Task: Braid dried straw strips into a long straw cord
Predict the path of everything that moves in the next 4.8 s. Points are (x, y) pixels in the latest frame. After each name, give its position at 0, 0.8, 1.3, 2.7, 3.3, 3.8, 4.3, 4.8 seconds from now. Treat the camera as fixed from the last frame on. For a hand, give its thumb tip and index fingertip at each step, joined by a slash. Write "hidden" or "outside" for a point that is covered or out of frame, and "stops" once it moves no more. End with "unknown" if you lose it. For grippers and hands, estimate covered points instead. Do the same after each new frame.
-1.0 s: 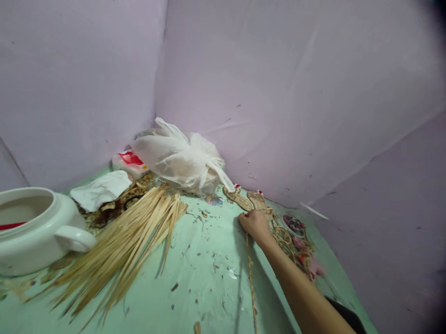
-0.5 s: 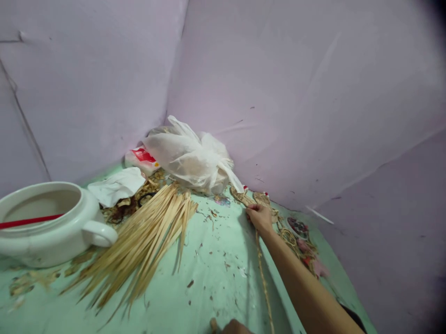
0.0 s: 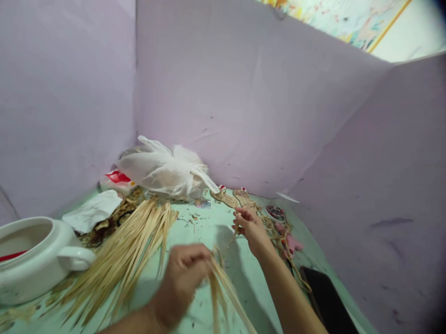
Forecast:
long braided straw cord: (226, 247) (206, 212) (215, 213) (246, 222) (223, 252) (220, 240) (220, 242) (219, 249)
right hand: (234, 214)/(236, 210) (265, 219)/(259, 222) (257, 235)/(250, 232) (242, 224)/(239, 223) (225, 264)/(224, 256) (216, 243)/(221, 247) (218, 252)/(222, 250) (230, 252)/(219, 245)

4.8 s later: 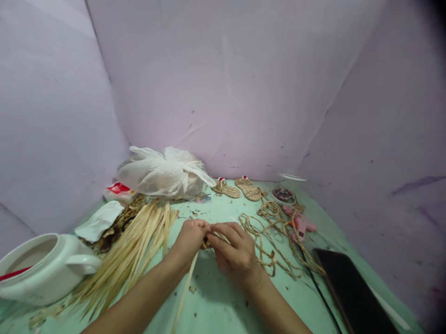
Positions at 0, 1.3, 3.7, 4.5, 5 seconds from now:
long braided straw cord: (208, 241) (237, 212) (234, 216) (229, 209) (229, 209)
left hand: (211, 233)/(212, 236) (237, 216)/(238, 218) (231, 220)/(231, 222) (225, 214)/(220, 211) (224, 209)/(219, 208)
right hand: (219, 243)/(204, 238) (238, 203)/(234, 202) unknown

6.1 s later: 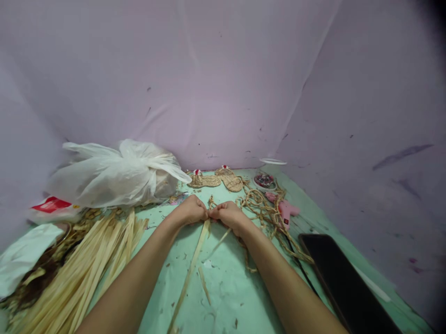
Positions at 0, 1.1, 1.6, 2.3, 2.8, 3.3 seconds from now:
left hand: (205, 218)/(208, 221) (210, 216)/(213, 218) (210, 215)/(209, 214) (209, 210)/(205, 210) (206, 218)/(206, 218) (214, 224)/(214, 222)
right hand: (211, 215)/(214, 219) (217, 218)/(216, 221) (218, 216)/(220, 218) (220, 201)/(218, 206) (212, 216)/(212, 219) (215, 217)/(216, 217)

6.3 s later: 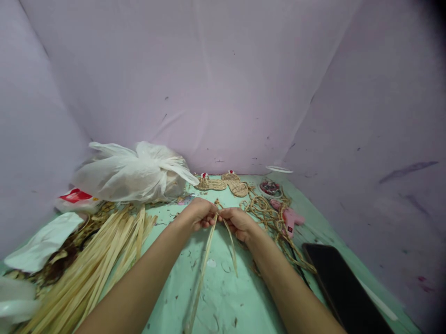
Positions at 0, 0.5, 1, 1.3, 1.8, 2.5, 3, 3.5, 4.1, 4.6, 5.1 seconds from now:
left hand: (218, 212)/(220, 216) (216, 223)/(215, 225) (214, 221)/(212, 219) (214, 219)/(213, 220) (214, 222)/(210, 225) (210, 212)/(213, 214) (214, 224)/(213, 225) (213, 222)/(211, 220) (211, 223)/(212, 224) (192, 215)/(189, 218) (146, 218)/(141, 216)
right hand: (218, 215)/(221, 219) (223, 224)/(220, 226) (216, 226)/(216, 226) (222, 210)/(222, 217) (217, 222)/(219, 224) (217, 222)/(217, 223) (220, 225)/(218, 226) (215, 233)/(213, 229) (216, 221)/(215, 225) (214, 223)/(218, 227) (215, 223)/(220, 228)

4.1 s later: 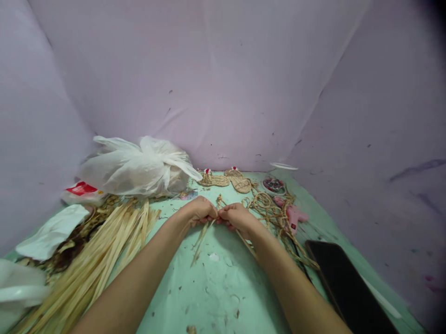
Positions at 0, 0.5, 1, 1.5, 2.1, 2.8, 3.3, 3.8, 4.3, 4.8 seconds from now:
dried straw strip: hidden hidden hidden (152, 229) (186, 250) (187, 246) (199, 268) (225, 277) (246, 253) (244, 253)
left hand: (214, 218)/(214, 219) (195, 209)/(192, 212) (149, 211)/(144, 209) (161, 204)/(162, 204) (203, 223)/(202, 223) (211, 220)/(206, 224) (210, 221)/(210, 224) (216, 223)/(212, 220) (222, 222)/(223, 218) (222, 217)/(212, 219)

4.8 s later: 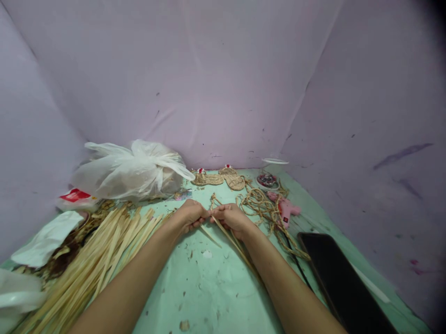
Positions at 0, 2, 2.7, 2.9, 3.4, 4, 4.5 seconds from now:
dried straw strip: (237, 249) (176, 242) (180, 247) (182, 252) (186, 257) (208, 264) (204, 259)
left hand: (215, 215)/(205, 217) (207, 216)/(206, 218) (205, 217)/(204, 219) (204, 217)/(201, 222) (201, 205)/(201, 210) (207, 221)/(203, 220) (207, 220)/(202, 217)
right hand: (212, 216)/(212, 220) (217, 205)/(214, 208) (210, 213)/(211, 217) (210, 214)/(209, 217) (209, 216)/(211, 217) (217, 223)/(214, 223) (208, 229)/(207, 229)

